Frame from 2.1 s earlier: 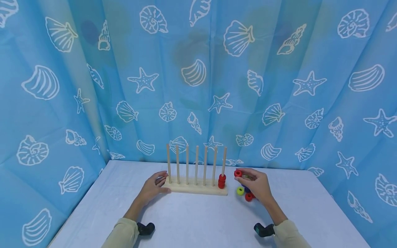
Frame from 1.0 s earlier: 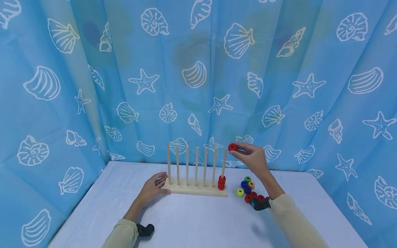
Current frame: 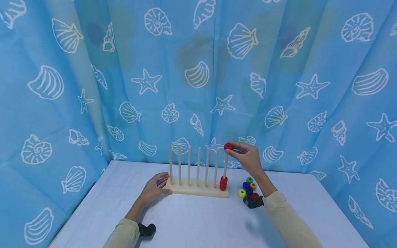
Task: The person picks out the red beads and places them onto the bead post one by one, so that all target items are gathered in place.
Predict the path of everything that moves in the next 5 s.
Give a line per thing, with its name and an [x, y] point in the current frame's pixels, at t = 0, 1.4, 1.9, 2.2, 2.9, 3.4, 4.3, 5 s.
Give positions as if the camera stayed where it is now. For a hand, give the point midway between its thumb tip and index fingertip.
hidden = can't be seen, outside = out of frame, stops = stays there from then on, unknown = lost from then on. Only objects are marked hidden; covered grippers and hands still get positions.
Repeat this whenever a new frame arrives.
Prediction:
red wooden bead: [228, 147] [225, 173] stops
right hand: [229, 146] [227, 169] [226, 171] [226, 172] [226, 173] [226, 173] [237, 171] [267, 180]

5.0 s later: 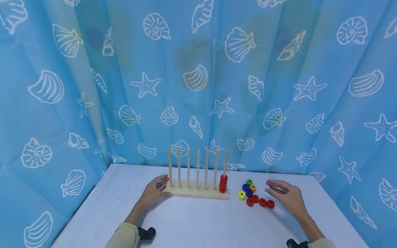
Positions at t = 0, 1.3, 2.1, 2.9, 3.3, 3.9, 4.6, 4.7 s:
red wooden bead: [270, 204] [270, 204] [271, 203] [273, 200] [272, 195] [265, 180] [248, 162] [245, 160]
right hand: [266, 182] [270, 197] [268, 199] [270, 195] [270, 191] [264, 178] [248, 160] [246, 159]

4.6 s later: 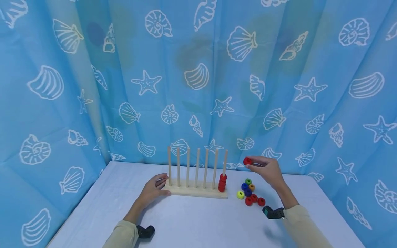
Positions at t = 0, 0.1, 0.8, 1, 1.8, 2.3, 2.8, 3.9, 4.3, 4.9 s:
red wooden bead: [247, 161] [245, 160] [234, 149] [232, 147] [227, 147] [227, 150] [226, 160] [224, 171] stops
right hand: [248, 160] [245, 158] [235, 148] [233, 147] [229, 147] [229, 150] [227, 158] [226, 169] stops

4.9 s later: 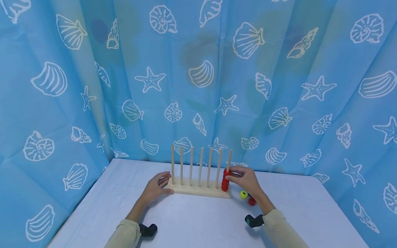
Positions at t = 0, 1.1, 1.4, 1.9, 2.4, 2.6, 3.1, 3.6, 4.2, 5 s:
red wooden bead: [265, 203] [265, 203] [265, 203] [265, 203] [265, 203] [265, 203] [265, 202] [266, 202] [266, 201] [267, 193]
right hand: [228, 171] [242, 170] [254, 175] [262, 185] [265, 190] [265, 192] [263, 195] [263, 196] [263, 196] [264, 188]

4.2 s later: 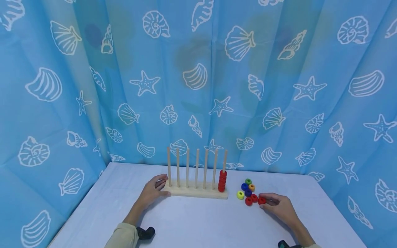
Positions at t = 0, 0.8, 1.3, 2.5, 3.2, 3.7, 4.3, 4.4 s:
red wooden bead: [262, 200] [262, 192] [257, 180] [238, 157] [232, 149] [228, 147] [227, 151] [226, 152]
right hand: [259, 196] [260, 188] [256, 177] [238, 156] [232, 148] [228, 147] [227, 150] [227, 151]

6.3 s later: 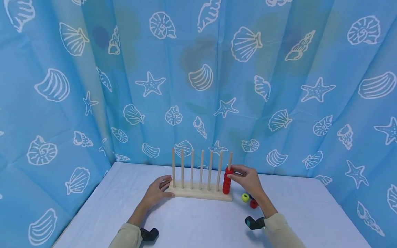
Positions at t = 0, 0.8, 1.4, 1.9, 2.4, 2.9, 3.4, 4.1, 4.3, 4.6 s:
right hand: [231, 168] [230, 169] [232, 169] [243, 172] [253, 179] [255, 184] [257, 189] [258, 192] stops

